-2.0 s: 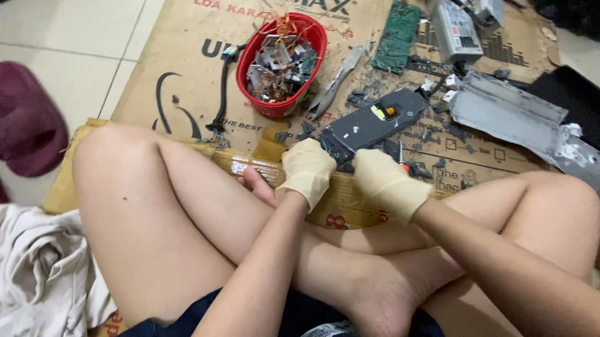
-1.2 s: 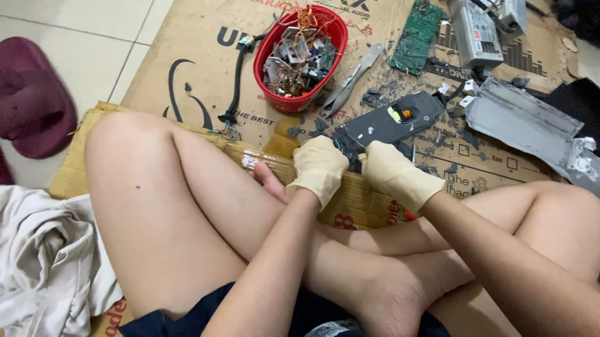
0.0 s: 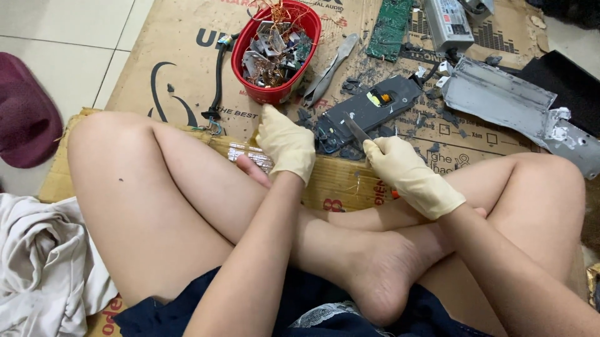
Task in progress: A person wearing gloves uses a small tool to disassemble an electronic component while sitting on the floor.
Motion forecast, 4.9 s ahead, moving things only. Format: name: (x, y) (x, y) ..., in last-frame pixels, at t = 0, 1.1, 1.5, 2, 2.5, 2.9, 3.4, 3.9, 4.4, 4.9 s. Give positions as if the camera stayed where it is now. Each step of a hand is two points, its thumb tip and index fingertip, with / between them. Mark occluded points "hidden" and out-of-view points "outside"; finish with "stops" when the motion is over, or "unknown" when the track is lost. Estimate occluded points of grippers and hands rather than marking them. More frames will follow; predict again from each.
yellow-handled knife: (370, 147) (354, 132) (350, 134) (347, 136) (356, 140) (349, 144) (352, 145) (348, 136) (349, 136) (350, 141)
left hand: (296, 126)/(276, 115) (318, 135)/(309, 139) (318, 134)/(309, 136) (319, 138)/(310, 140) (318, 139)/(310, 141) (320, 142)/(311, 144) (319, 139)/(311, 142) (317, 139)/(311, 142) (318, 143)/(309, 142) (322, 136)/(313, 137)
right hand: (365, 145)/(368, 148) (350, 138)/(359, 142) (344, 138)/(351, 145) (336, 135)/(343, 147) (350, 146)/(355, 155) (343, 149)/(352, 157) (342, 137)/(346, 154) (344, 149)/(349, 154) (341, 137)/(348, 150) (335, 136)/(344, 150)

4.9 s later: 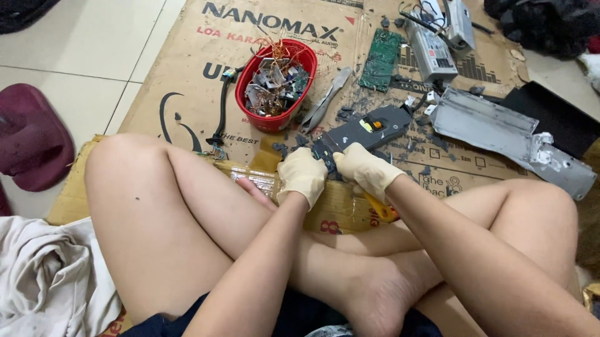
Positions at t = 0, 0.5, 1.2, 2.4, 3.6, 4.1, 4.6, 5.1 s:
yellow-handled knife: (348, 164) (373, 177) (368, 187) (373, 184) (373, 184) (368, 184) (367, 167) (352, 168)
dark gray rubber-coated circuit board: (362, 133) (368, 138) (377, 131) (369, 132) (372, 133) (365, 132) (361, 133) (359, 134)
left hand: (322, 159)/(313, 161) (333, 139)/(317, 152) (340, 137)/(328, 150) (327, 139)/(317, 144) (334, 138)/(327, 148) (323, 139)/(321, 150) (312, 143)/(308, 148) (317, 156)/(310, 145)
right hand: (334, 159)/(343, 172) (367, 162)/(360, 180) (362, 169)/(356, 184) (384, 160)/(369, 170) (379, 157)/(362, 168) (373, 158)/(356, 169) (360, 146)/(351, 164) (347, 167)/(354, 176)

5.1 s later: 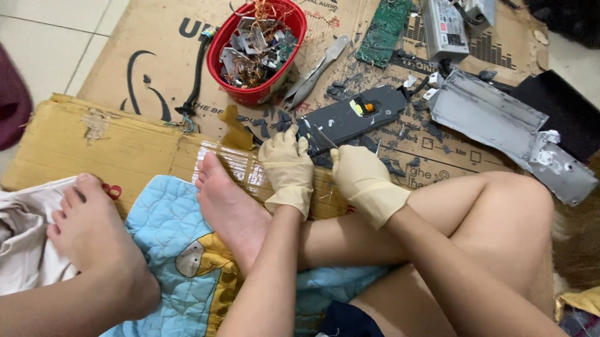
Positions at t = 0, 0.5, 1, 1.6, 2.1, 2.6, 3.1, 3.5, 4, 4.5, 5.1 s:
yellow-handled knife: (341, 154) (340, 154) (341, 159) (345, 158) (371, 152) (357, 164) (340, 154) (337, 153) (330, 153) (345, 173) (337, 164)
dark gray rubber-coated circuit board: (352, 117) (350, 118) (351, 113) (354, 115) (351, 135) (360, 123) (355, 119) (355, 118) (355, 118) (360, 125) (357, 120)
left hand: (304, 139)/(297, 126) (308, 138)/(300, 126) (305, 132)/(298, 130) (305, 136)/(297, 129) (303, 154)/(296, 151) (305, 145)/(299, 142) (303, 145)/(297, 139) (302, 140)/(298, 133) (302, 142)/(297, 136) (291, 137)/(284, 128) (303, 149)/(299, 139)
right hand: (334, 153)/(343, 164) (336, 158)/(344, 167) (335, 156)/(343, 170) (337, 155)/(345, 169) (367, 153)/(367, 165) (355, 160)/(357, 173) (336, 159)/(347, 169) (337, 168)/(340, 169) (321, 163)/(331, 171) (323, 153)/(328, 173) (345, 181)/(349, 162)

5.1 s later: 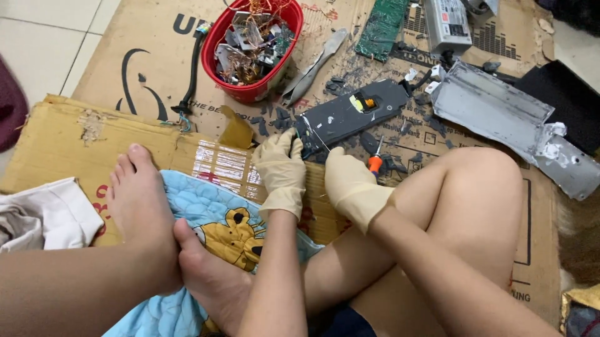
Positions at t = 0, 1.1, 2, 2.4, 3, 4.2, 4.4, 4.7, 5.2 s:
yellow-handled knife: (332, 154) (333, 163) (333, 161) (333, 158) (342, 156) (332, 158) (340, 169) (340, 157) (346, 172)
dark gray rubber-coated circuit board: (351, 112) (348, 116) (344, 118) stops
left hand: (300, 141)/(295, 131) (297, 144)/(292, 130) (284, 144)/(280, 120) (296, 143)/(286, 126) (298, 141)/(288, 127) (297, 138)/(287, 139) stops
right hand: (340, 171)/(343, 153) (325, 157)/(325, 161) (318, 152)/(319, 160) (325, 155)/(328, 163) (338, 161)/(340, 157) (324, 159)/(329, 167) (323, 162)/(327, 171) (332, 162)/(339, 172) (337, 170)/(340, 174)

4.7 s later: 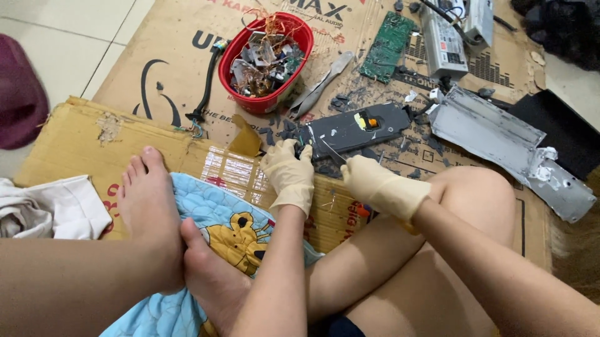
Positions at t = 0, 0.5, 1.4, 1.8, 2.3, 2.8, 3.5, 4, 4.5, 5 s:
yellow-handled knife: (349, 166) (355, 180) (343, 174) (343, 173) (349, 171) (351, 192) (379, 187) stops
left hand: (311, 148)/(299, 147) (311, 148)/(298, 147) (310, 151)/(301, 149) (309, 152)/(300, 151) (308, 150)/(300, 148) (304, 151)/(298, 148) (334, 144)/(309, 147) (315, 141)/(308, 150) (273, 141)/(261, 111) (305, 145)/(303, 141)
right hand: (342, 170)/(348, 180) (346, 178)/(348, 182) (338, 185)/(340, 190) (338, 185)/(343, 189) (340, 175)/(345, 178) (331, 179)/(335, 190) (361, 163)/(364, 181) (367, 157)/(371, 176) stops

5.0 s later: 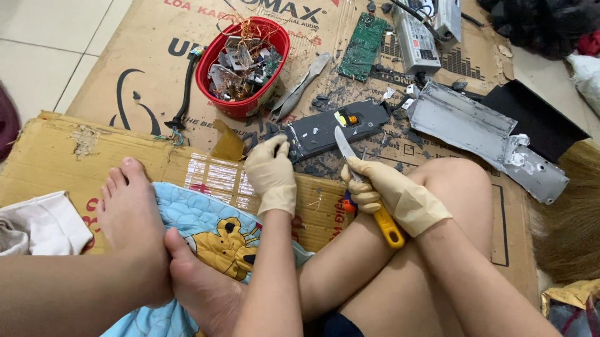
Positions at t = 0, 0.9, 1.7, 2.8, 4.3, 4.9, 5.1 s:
yellow-handled knife: (363, 184) (319, 169) (318, 172) (323, 174) (311, 162) (309, 192) (311, 190)
left hand: (288, 145)/(286, 141) (272, 143)/(264, 151) (282, 152)/(279, 154) (287, 146)/(275, 148) (288, 166)/(285, 156) (286, 162)/(282, 152) (289, 160)/(282, 150)
right hand: (348, 155)/(353, 175) (310, 168)/(317, 179) (305, 176)/(313, 182) (313, 176)/(316, 185) (301, 158)/(309, 178) (308, 179)/(302, 192) (306, 177)/(304, 188)

